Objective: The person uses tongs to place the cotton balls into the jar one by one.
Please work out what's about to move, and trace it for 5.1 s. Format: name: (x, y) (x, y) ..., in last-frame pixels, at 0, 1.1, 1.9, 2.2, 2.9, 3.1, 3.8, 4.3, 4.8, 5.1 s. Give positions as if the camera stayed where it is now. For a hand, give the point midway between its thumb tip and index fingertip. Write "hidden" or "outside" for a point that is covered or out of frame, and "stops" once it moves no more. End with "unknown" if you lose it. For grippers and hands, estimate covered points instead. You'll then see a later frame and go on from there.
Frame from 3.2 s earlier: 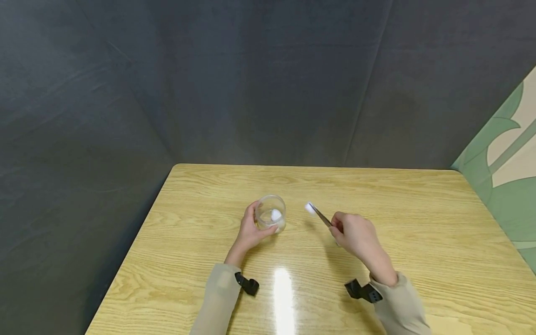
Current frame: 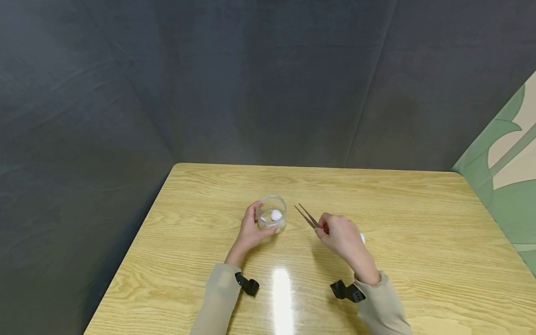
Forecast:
metal tweezers: (309, 218) (329, 222) (344, 234) (349, 241) (353, 250) (353, 252) (354, 246) (353, 237) (346, 228) (334, 219)
white cotton ball: (345, 241) (345, 241) (345, 241) (345, 241) (345, 241) (345, 241) (345, 239) (344, 228) (336, 219) (325, 210)
right hand: (325, 231) (344, 237) (359, 249) (365, 256) (370, 265) (370, 266) (372, 262) (371, 253) (361, 242) (351, 233)

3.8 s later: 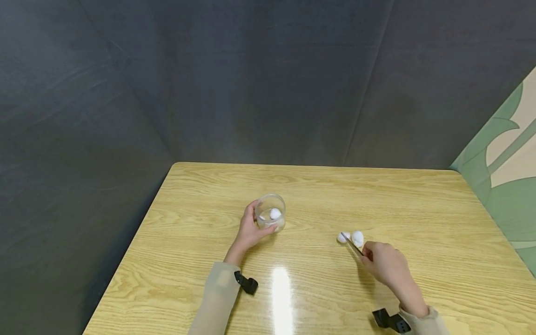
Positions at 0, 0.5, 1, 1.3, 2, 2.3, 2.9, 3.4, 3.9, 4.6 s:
metal tweezers: (353, 245) (352, 235) (344, 227) (332, 218) (310, 212) (300, 211) (287, 214) (286, 216) (288, 215) (304, 214)
white cotton ball: (343, 237) (342, 227) (334, 217) (323, 209) (300, 202) (289, 202) (276, 205) (270, 217) stops
right hand: (370, 261) (369, 251) (359, 241) (349, 232) (326, 224) (316, 222) (302, 223) (301, 225) (303, 226) (320, 227)

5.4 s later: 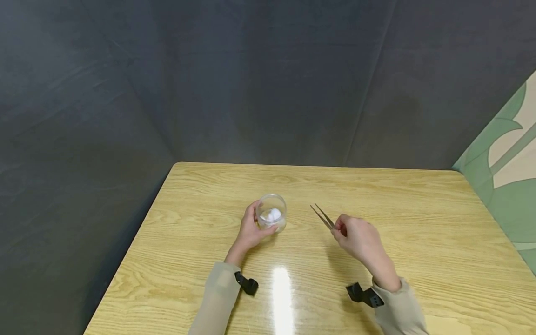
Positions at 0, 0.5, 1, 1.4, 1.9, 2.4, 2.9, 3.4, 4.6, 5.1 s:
metal tweezers: (325, 219) (336, 223) (345, 229) (355, 233) (367, 241) (370, 247) (370, 252) (370, 251) (354, 230) (344, 223)
white cotton ball: (359, 240) (359, 240) (359, 240) (359, 240) (359, 240) (359, 240) (359, 240) (359, 239) (341, 219) (332, 211)
right hand: (341, 232) (352, 238) (361, 244) (371, 250) (382, 257) (386, 264) (386, 267) (386, 266) (369, 245) (360, 237)

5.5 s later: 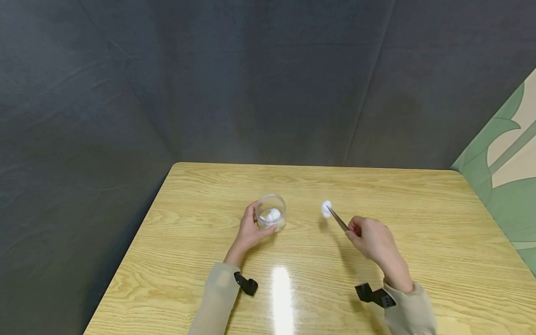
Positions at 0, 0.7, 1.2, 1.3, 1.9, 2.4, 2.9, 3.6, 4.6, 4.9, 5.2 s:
metal tweezers: (339, 221) (332, 217) (326, 215) (325, 215) (317, 213) (309, 212) (298, 213) (291, 215) (293, 216) (294, 215) (299, 217)
white cotton ball: (327, 209) (319, 205) (312, 203) (312, 203) (304, 201) (295, 201) (285, 203) (278, 206) (277, 215) stops
right hand: (355, 234) (347, 230) (342, 228) (340, 228) (333, 226) (324, 224) (314, 225) (307, 226) (308, 227) (311, 228) (314, 229)

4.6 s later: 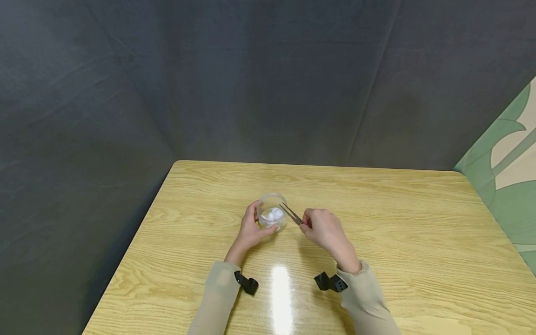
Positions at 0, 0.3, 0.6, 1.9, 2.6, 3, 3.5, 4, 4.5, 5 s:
metal tweezers: (294, 216) (296, 215) (300, 217) (322, 220) (335, 223) (342, 225) (348, 227) (354, 230) (357, 233) (358, 234)
right hand: (310, 227) (313, 228) (316, 229) (337, 234) (350, 238) (356, 240) (362, 242) (368, 244) (372, 246) (372, 249)

